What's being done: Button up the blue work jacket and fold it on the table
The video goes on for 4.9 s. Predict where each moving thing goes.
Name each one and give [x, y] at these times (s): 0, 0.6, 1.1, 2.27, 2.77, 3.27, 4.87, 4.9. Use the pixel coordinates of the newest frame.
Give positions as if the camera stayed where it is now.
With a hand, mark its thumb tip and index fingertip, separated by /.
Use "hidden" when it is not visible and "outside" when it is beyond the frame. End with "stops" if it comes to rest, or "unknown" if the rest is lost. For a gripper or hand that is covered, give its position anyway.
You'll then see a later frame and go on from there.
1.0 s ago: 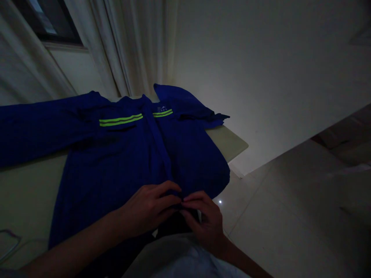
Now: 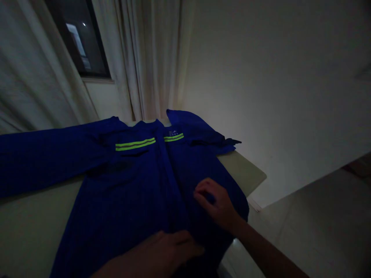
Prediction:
blue work jacket with neon stripes: [158, 185] [156, 170] [155, 170] [157, 171] [157, 172] [157, 173] [149, 174] [148, 174]
right hand: [193, 196]/[192, 194] [154, 134]/[152, 133] [154, 136]/[151, 135] [162, 156]/[161, 147] [166, 152]/[167, 149] [149, 128]/[157, 120] [135, 144]/[140, 131] [134, 139]/[140, 128]

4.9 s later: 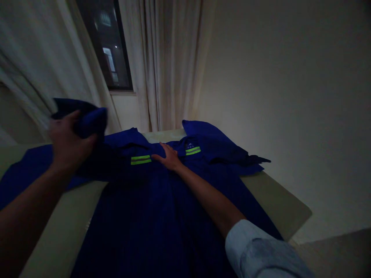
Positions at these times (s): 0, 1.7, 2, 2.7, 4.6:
left hand: [107, 135]/[92, 114] [119, 154]/[115, 156] [143, 161]/[138, 152] unknown
right hand: [152, 154]/[158, 142] [198, 148]/[202, 140] [181, 151]/[186, 143] [215, 142]/[221, 143] [190, 154]/[191, 151]

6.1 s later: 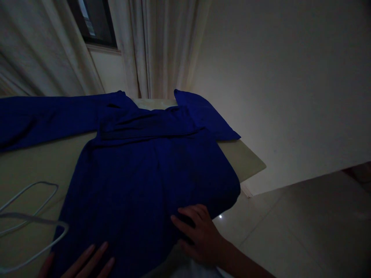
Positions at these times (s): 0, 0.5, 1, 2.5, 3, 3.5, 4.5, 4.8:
blue work jacket with neon stripes: [154, 178] [157, 179] [148, 131] [152, 172] [192, 151] [207, 119] stops
blue work jacket with neon stripes: [49, 117] [49, 117] [49, 117] [49, 117] [49, 117] [49, 117] [108, 145] [119, 150]
right hand: [180, 237]/[174, 216] [240, 194]/[228, 183] [215, 99]/[225, 87] [208, 147]/[207, 147] [242, 103]/[241, 105] [179, 109]/[182, 106] [173, 124]/[174, 126] [164, 127]/[167, 124]

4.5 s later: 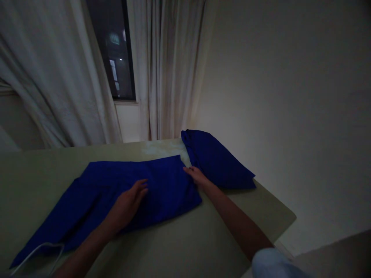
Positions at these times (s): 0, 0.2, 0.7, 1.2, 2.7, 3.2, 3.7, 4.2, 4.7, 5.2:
blue work jacket with neon stripes: [122, 197] [130, 198] [155, 172] [168, 217] [158, 210] [166, 205] [164, 204] [168, 201] [167, 198] [166, 199]
left hand: [142, 189]/[145, 181] [98, 179]/[75, 182] [125, 158]/[118, 156] unknown
right hand: [183, 167]/[184, 168] [175, 171]/[177, 167] [195, 146]/[194, 146] [239, 202]/[233, 195] [151, 161]/[151, 162] unknown

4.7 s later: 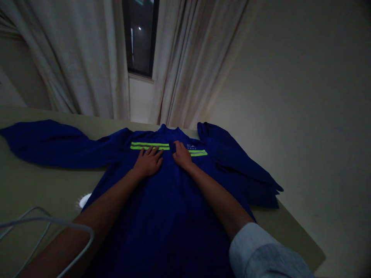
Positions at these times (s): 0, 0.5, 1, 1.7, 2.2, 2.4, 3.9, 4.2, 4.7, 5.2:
blue work jacket with neon stripes: [171, 193] [169, 193] [169, 201] [170, 202] [171, 206] [171, 208] [168, 210] [163, 208] [161, 203] [160, 204]
left hand: [161, 159]/[164, 151] [166, 158]/[167, 150] [166, 158]/[168, 150] [167, 159]/[168, 150] [167, 159]/[168, 151] [168, 159]/[170, 152] [171, 160]/[170, 155] [177, 197]/[176, 195] outside outside
right hand: [173, 153]/[172, 145] [172, 149]/[172, 148] [171, 150]/[171, 148] [172, 149]/[170, 149] [171, 152]/[170, 153] [172, 151]/[171, 151] outside outside outside outside

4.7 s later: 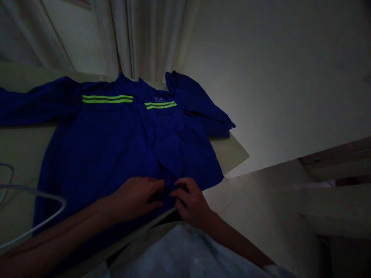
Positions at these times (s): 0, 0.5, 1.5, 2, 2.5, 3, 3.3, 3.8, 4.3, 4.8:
left hand: [159, 201]/[158, 197] [162, 202]/[161, 197] [158, 200]/[160, 205] [156, 200]/[157, 199] [154, 198]/[158, 199] [156, 199]/[158, 199] [158, 199]/[155, 201] [161, 201]/[152, 204] stops
right hand: [178, 199]/[169, 197] [177, 195]/[171, 190] [175, 203]/[171, 191] [168, 206]/[162, 201] [164, 202]/[164, 196] [161, 203]/[162, 193] [165, 195]/[166, 185] [165, 191]/[168, 186] [166, 192]/[164, 186] [169, 192]/[167, 185]

